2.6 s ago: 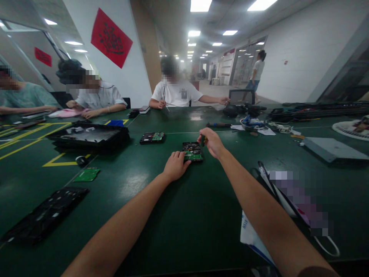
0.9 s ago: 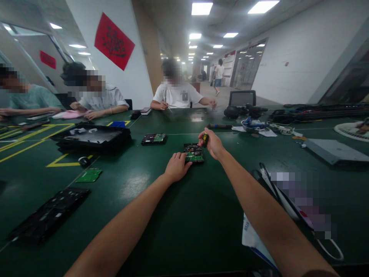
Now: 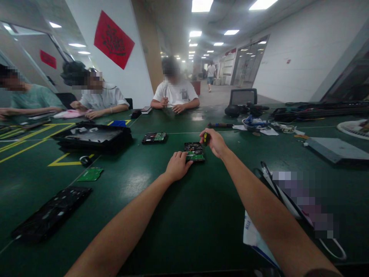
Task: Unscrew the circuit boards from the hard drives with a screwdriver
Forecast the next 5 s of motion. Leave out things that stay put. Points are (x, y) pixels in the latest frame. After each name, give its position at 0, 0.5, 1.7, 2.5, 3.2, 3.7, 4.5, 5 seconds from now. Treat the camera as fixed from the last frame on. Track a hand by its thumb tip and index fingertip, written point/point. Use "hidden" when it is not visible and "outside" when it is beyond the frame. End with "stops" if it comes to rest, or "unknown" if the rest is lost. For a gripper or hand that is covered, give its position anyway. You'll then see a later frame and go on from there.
right hand: (206, 127)/(202, 135) (202, 131)/(204, 135) (202, 129)/(200, 135) (204, 129)/(202, 135) (206, 128)/(200, 136) (201, 132)/(200, 137) (205, 129)/(201, 137) (199, 133)/(202, 135)

